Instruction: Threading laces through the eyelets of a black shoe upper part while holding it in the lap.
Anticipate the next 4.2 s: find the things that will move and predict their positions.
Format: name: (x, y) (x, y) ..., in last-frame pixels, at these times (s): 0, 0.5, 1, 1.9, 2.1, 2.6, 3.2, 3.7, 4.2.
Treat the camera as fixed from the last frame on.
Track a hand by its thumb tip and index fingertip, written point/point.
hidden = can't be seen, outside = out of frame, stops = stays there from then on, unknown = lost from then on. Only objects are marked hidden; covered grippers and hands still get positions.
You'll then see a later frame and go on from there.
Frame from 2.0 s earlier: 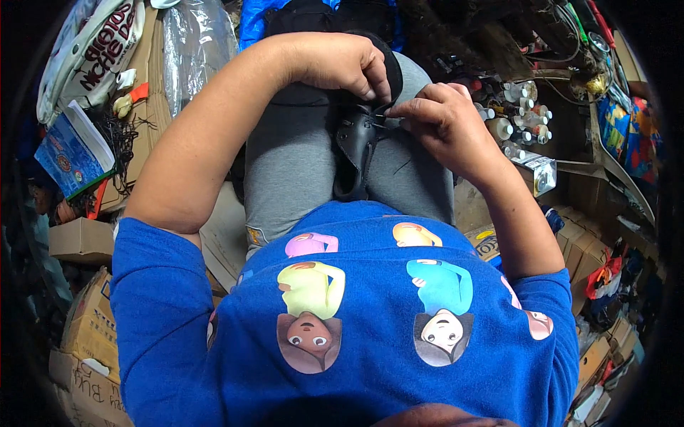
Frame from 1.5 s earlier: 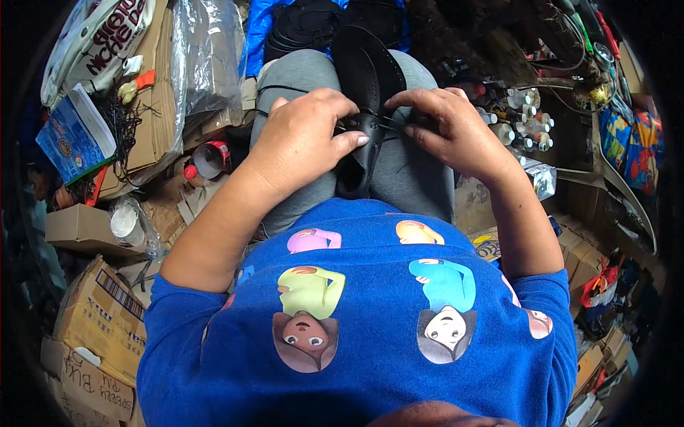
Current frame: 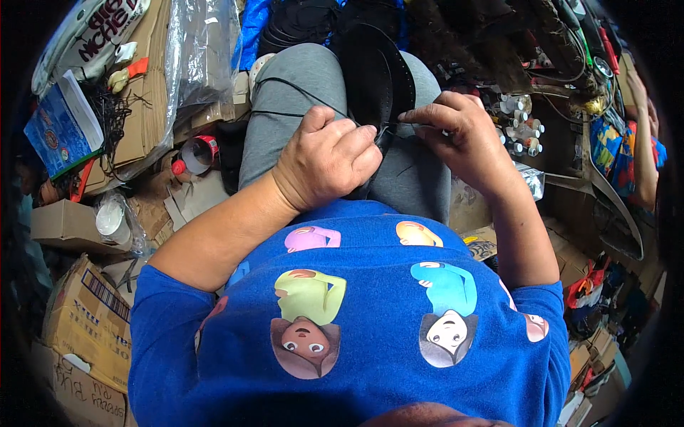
black leather shoe upper: (375, 105) (371, 104) (369, 106) (362, 109) (360, 110) (360, 113) (362, 113) (362, 113) (368, 113)
thin black lace: (387, 126) (384, 127) (386, 124) (374, 129) (371, 128) (331, 102) (344, 113) (345, 111) (354, 114)
left hand: (363, 155)/(363, 153) (359, 156)/(362, 155) (357, 154)/(360, 153) (344, 145)/(348, 132) (346, 145)/(347, 132) (259, 79)/(264, 57) (227, 41)/(238, 30) (311, 103)/(329, 90) (332, 113)/(355, 112)
right hand: (428, 133)/(409, 118) (424, 133)/(405, 121) (417, 127)/(408, 118) (402, 129)/(396, 121) (400, 130)/(394, 122) (404, 142)/(392, 128) (404, 162)/(386, 134) (409, 158)/(390, 133) (421, 142)/(396, 132)

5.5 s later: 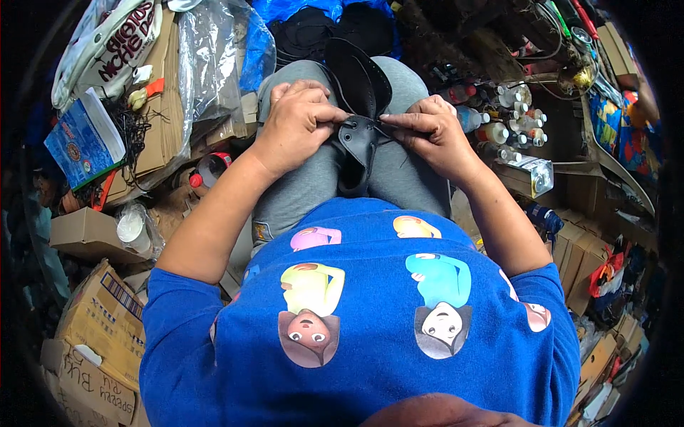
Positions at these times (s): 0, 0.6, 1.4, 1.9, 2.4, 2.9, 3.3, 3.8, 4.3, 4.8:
thin black lace: (355, 121) (357, 118) (357, 114) (360, 114) (366, 112) (372, 118) (371, 120) stops
left hand: (325, 125)/(340, 118) (333, 115)/(350, 111) (345, 106)/(357, 106) (349, 108)/(362, 106) (352, 104)/(366, 103) (337, 111)/(358, 110) (340, 112)/(357, 111) (345, 110)/(357, 108) (334, 119)/(353, 120) (342, 127)/(361, 122)
right hand: (399, 136)/(385, 122) (412, 132)/(390, 123) (408, 130)/(388, 119) (404, 132)/(388, 119) (408, 123)/(390, 115) (422, 130)/(396, 121) (411, 134)/(395, 125) (407, 134)/(392, 125) (414, 136)/(394, 128) (408, 139)/(389, 127)

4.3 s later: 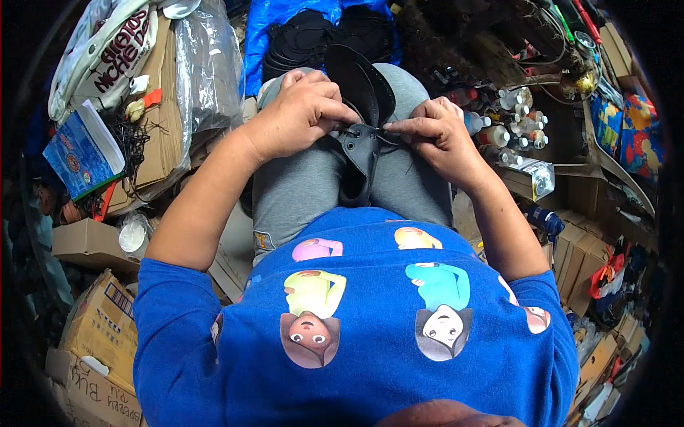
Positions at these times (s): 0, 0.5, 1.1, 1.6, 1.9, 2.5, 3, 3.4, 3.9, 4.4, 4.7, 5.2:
thin black lace: (363, 128) (365, 130) (366, 132) (376, 128) (372, 127) (400, 137) (379, 110) (381, 131) (391, 145) (381, 93) (390, 125) (385, 122)
left hand: (330, 124)/(349, 125) (338, 133)/(357, 128) (333, 132)/(348, 128) (344, 128)/(353, 120) (350, 121)/(356, 117) (341, 121)/(353, 116) (337, 119)/(345, 117) (180, 126)/(187, 120) (200, 116)/(204, 109) unknown
right hand: (411, 140)/(391, 133) (405, 144)/(386, 132) (408, 153)/(388, 136) (393, 138)/(393, 121) (384, 132)/(392, 128) (430, 150)/(435, 143) (400, 124)/(396, 120) (502, 114)/(500, 112) (501, 123)/(487, 124) (578, 172)/(581, 160) (414, 135)/(418, 113) (413, 117)/(425, 123)

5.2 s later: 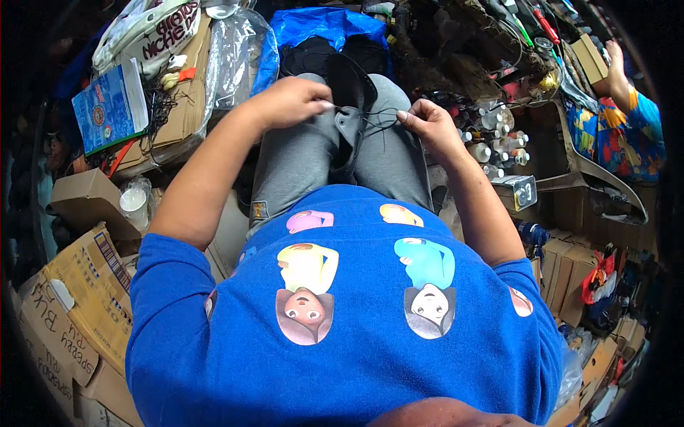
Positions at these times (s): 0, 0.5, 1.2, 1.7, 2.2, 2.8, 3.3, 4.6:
left hand: (324, 107)/(323, 106) (322, 86)/(328, 66) (366, 114)/(366, 109) (362, 110)/(363, 109) (353, 113)/(368, 113) (360, 95)/(372, 92) (336, 97)/(346, 77) (217, 106)/(211, 85)
right hand: (398, 115)/(408, 122) (446, 115)/(440, 105) (397, 119)/(391, 108) (381, 125)/(380, 118) (384, 128)/(374, 120) (381, 109)/(380, 111) (393, 116)/(392, 109) (477, 157)/(477, 128)

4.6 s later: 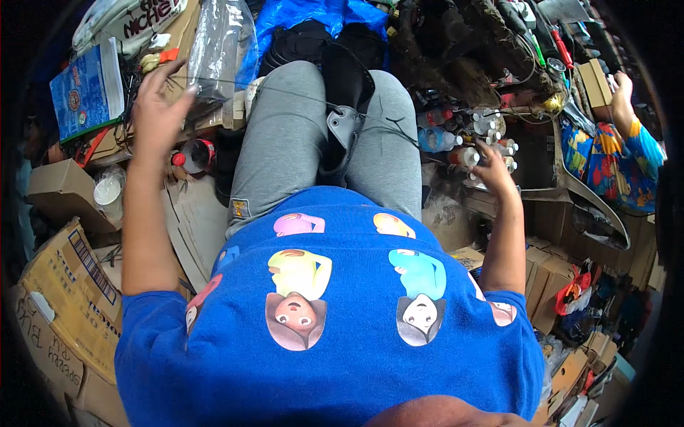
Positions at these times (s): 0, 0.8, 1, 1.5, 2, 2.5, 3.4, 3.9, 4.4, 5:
black leather shoe upper: (344, 109) (363, 113) (378, 124) (378, 118) (368, 128) (365, 126) stops
thin black lace: (363, 115) (261, 129) (274, 134) (293, 124) (388, 128) (395, 144) (386, 132) (386, 130) (383, 125) (372, 125)
left hand: (203, 90)/(197, 66) (348, 161)/(345, 121) (360, 169)/(362, 131) (370, 170)/(376, 131) (386, 120)/(391, 108) (372, 113)/(386, 109) (373, 117)/(388, 109) (363, 120)/(391, 109) (364, 120)/(390, 109) (271, 62)/(276, 50)
right hand: (469, 166)/(472, 137) (377, 97)/(398, 89) (395, 107)/(423, 102) (390, 115)/(400, 113) (402, 139)/(394, 132) (425, 153)/(416, 141) (406, 133)/(396, 122) (401, 136)/(392, 126) (404, 134)/(392, 123) (400, 146)/(386, 132)

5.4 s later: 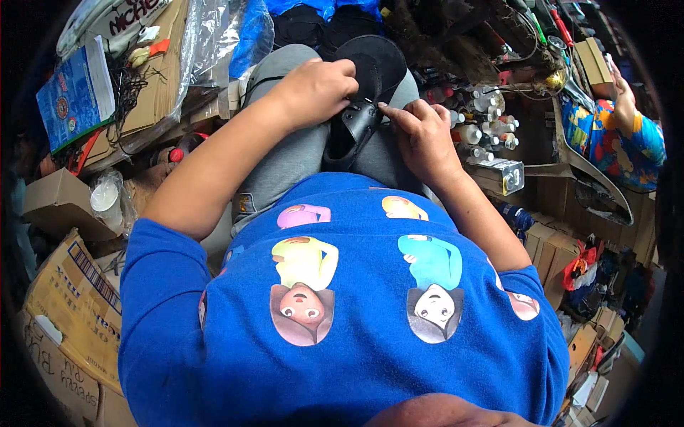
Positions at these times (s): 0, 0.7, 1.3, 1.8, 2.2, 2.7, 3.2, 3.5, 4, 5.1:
thin black lace: (370, 102) (335, 83) (365, 101) (372, 105) (376, 107) (378, 108) (377, 109) (374, 108) (389, 104) (353, 98)
left hand: (340, 98)/(346, 88) (193, 25)/(200, 17) (342, 97)/(359, 92) (340, 100)/(360, 98) (354, 98)/(367, 97) (356, 102)/(368, 98) (349, 106)/(354, 95) (360, 106)/(362, 98) (358, 99)/(362, 92) (229, 99)/(246, 91)
right hand: (399, 127)/(382, 109) (401, 128)/(384, 110) (408, 119)/(386, 108) (411, 114)/(388, 103) (406, 116)/(385, 106) (403, 119)/(384, 102) (390, 114)/(382, 98) (382, 112)/(384, 107) (403, 115)/(407, 109) (444, 113)/(444, 106)

